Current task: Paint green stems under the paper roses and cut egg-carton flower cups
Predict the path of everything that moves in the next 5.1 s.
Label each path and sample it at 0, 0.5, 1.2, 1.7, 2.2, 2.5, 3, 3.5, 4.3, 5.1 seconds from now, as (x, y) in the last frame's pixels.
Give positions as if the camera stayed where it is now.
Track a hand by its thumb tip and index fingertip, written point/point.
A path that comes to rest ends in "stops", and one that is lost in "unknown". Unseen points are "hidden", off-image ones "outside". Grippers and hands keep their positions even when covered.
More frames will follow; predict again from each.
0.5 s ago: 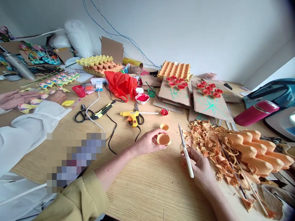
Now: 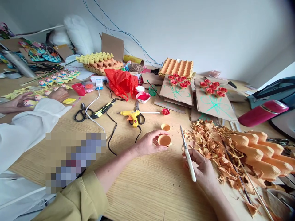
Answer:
white-handled scissors: (188, 155) (189, 154) (188, 156) (189, 156) (191, 154) (192, 150) (189, 151) (194, 148) stops
orange egg-carton cup: (164, 141) (165, 141) (153, 134) (158, 132) (161, 139) (170, 151) (172, 158) (168, 142) (150, 126) (150, 126)
orange egg-carton cup: hidden hidden hidden hidden (152, 134) (152, 134) (152, 134) (152, 134) (152, 134) (174, 154)
left hand: (169, 149)/(169, 136) (168, 151)/(170, 137) (153, 138)/(156, 129) (155, 131)/(156, 132) (157, 133)/(161, 136) (166, 145)/(167, 151) (167, 151)/(165, 155) (163, 142)/(161, 142) (149, 133)/(151, 131) (170, 151)/(168, 151)
right hand: (183, 157)/(183, 160) (184, 157)/(186, 160) (182, 157)/(183, 161) (185, 158)/(183, 163) (188, 159)/(180, 155) (180, 160)/(180, 151) (177, 160)/(177, 152) (182, 155)/(184, 149) (182, 156)/(182, 150) (181, 156)/(183, 147)

